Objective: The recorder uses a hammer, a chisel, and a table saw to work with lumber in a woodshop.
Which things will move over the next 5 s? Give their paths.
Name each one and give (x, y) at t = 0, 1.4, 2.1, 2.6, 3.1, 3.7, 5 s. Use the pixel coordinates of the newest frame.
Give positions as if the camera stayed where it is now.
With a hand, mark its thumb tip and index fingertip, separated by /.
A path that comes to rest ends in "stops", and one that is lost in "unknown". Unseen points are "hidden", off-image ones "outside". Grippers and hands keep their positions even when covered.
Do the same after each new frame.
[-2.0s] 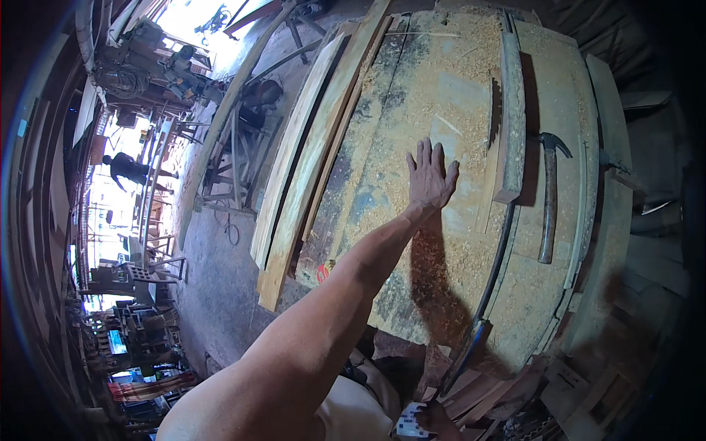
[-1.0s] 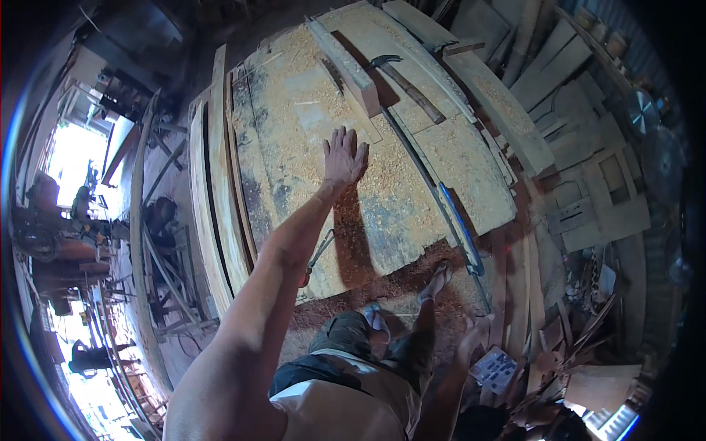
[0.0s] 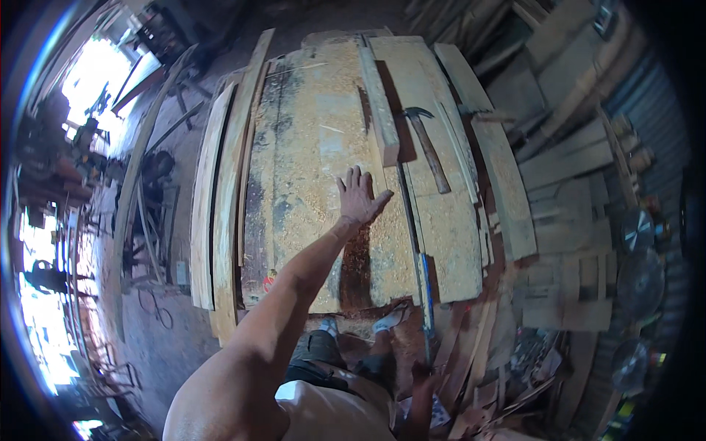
narrow wooden strip: (375, 160) (375, 160) (375, 160) (375, 160) (375, 160) (375, 160) (392, 237)
long blue bar clamp: (419, 251) (419, 274) (408, 275) (423, 256) (414, 254) (409, 267) (422, 256)
right hand: (441, 366)/(427, 362) (427, 369)/(419, 374) (429, 367)/(433, 366) (434, 371)/(429, 359) (432, 367)/(417, 366) (418, 368)/(421, 374) (394, 318)/(407, 320)

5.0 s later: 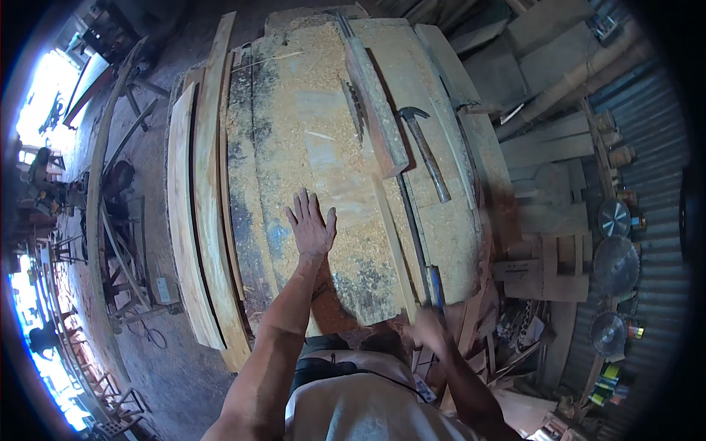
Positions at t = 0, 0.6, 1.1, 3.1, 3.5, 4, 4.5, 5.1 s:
claw hammer: (426, 152) (426, 152) (426, 152) (426, 152) (426, 152) (426, 152) (429, 162) (452, 187)
narrow wooden strip: (395, 248) (416, 279) (328, 249) (240, 221) (254, 236) (255, 264) (258, 275) (258, 275)
left hand: (333, 210)/(311, 194) (358, 178)/(349, 159) (357, 270)/(351, 267) (255, 243)/(242, 225) (252, 256)/(249, 250) (270, 281)/(253, 268) (325, 345)/(315, 332) (290, 393)/(286, 393)
right hand: (404, 324)/(415, 323) (421, 360)/(430, 352) (354, 314)/(361, 299) (412, 343)/(423, 327) (430, 360)/(436, 350) (466, 317)/(469, 307) (424, 209)/(433, 196) (465, 218)/(471, 223)

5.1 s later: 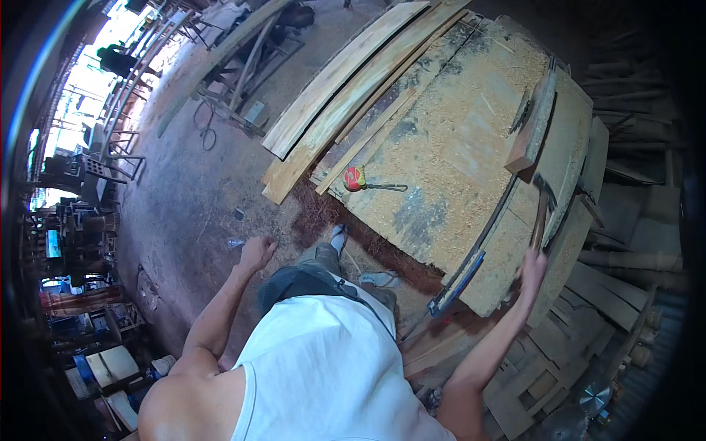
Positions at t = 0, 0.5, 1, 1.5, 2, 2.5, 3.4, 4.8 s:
claw hammer: (541, 218) (412, 214) (398, 193) (395, 204) stops
wide knotty wooden board: (336, 75) (336, 75) (341, 73) (346, 75) (331, 74) (357, 86) (376, 62) (347, 61)
left hand: (278, 244)/(274, 243) (346, 174)/(343, 169) (311, 144)/(292, 127) (307, 152)/(305, 124) (292, 128)/(296, 129) (309, 114)/(313, 100) (312, 48)/(344, 56) (299, 54)/(326, 61)
right hand: (528, 251)/(528, 260) (400, 258)/(409, 262) (378, 239)/(394, 230) (348, 244)/(361, 236) (316, 210)/(340, 199) (309, 146)/(326, 144) (383, 111)/(378, 100) (330, 85)/(338, 77)

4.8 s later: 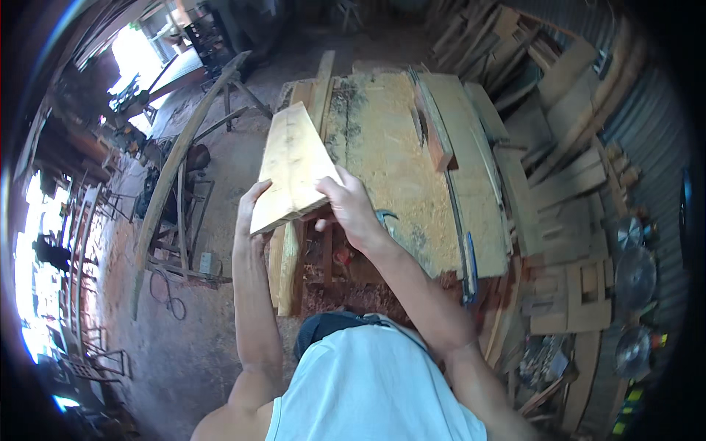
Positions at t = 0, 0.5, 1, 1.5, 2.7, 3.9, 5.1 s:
claw hammer: (386, 220) (386, 220) (386, 220) hidden (324, 222) hidden (322, 233)
wide knotty wooden board: (291, 165) (280, 153) (282, 154) (292, 176) (283, 203) (323, 158) (386, 213)
left hand: (261, 174)/(281, 172) (247, 161)/(269, 156) (250, 159)/(274, 155) (281, 205)/(291, 203) (278, 258)/(278, 245) (278, 108)/(289, 102) (386, 249)/(376, 231)
right hand: (319, 178)/(313, 173) (286, 159)/(297, 148) (292, 157)/(300, 146) (352, 228)/(347, 208) (333, 245)/(340, 215) (446, 274)/(449, 278) (450, 343)/(455, 339)

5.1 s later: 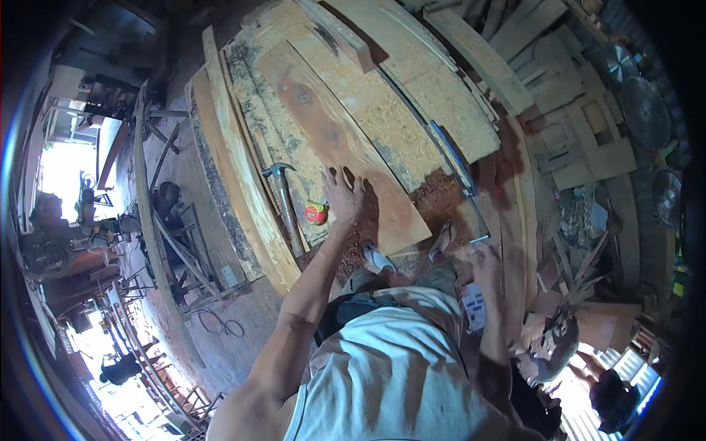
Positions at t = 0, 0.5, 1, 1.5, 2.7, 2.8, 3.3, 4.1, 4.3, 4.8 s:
wide knotty wooden board: (336, 143) (316, 145) (324, 148) (324, 154) (332, 137) (333, 136) (337, 136) (413, 196) (410, 194) (405, 176)
left hand: (357, 179)/(337, 167) (348, 129)/(317, 122) (352, 142)/(321, 135) (342, 140)/(314, 135) (368, 143)/(344, 131) (371, 141)/(347, 131) (366, 143)/(342, 138) (424, 223)/(406, 224) (429, 218)/(391, 212) unknown
right hand: (471, 248)/(475, 240) (464, 288)/(464, 289) (481, 283)/(483, 279) (457, 153)/(458, 151) (501, 196)/(502, 193) (519, 214)/(520, 210) (400, 208)/(412, 206) (481, 279)/(481, 275) (480, 279)/(480, 278) (481, 262)/(481, 266)

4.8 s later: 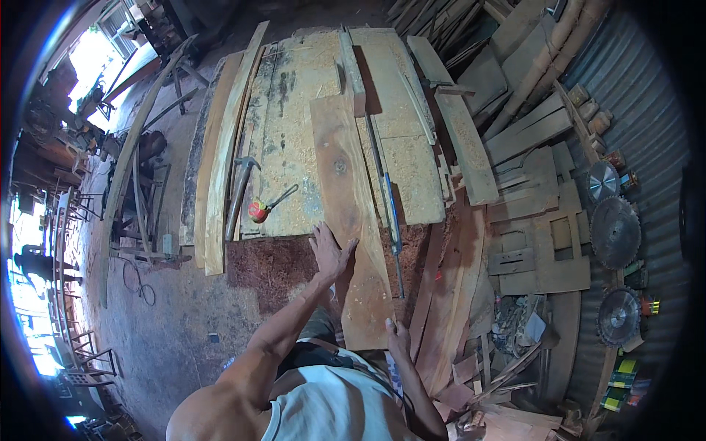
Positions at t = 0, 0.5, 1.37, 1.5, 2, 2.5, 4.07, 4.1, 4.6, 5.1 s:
narrow wooden strip: hidden hidden hidden hidden hidden (245, 191) (351, 207) stops
wide knotty wooden board: (349, 217) (349, 214) (354, 250) (354, 252) (361, 257) (365, 250) (343, 249) (343, 250) (337, 259) (334, 259)
right hand: (389, 321)/(390, 327) (386, 314)/(388, 323) (395, 357)/(397, 360) (398, 349)/(400, 352) (400, 325)/(400, 329) (407, 319)/(409, 331) (390, 327)/(394, 339) (389, 327)/(394, 339) (386, 338)/(390, 346) (385, 338)/(388, 349)

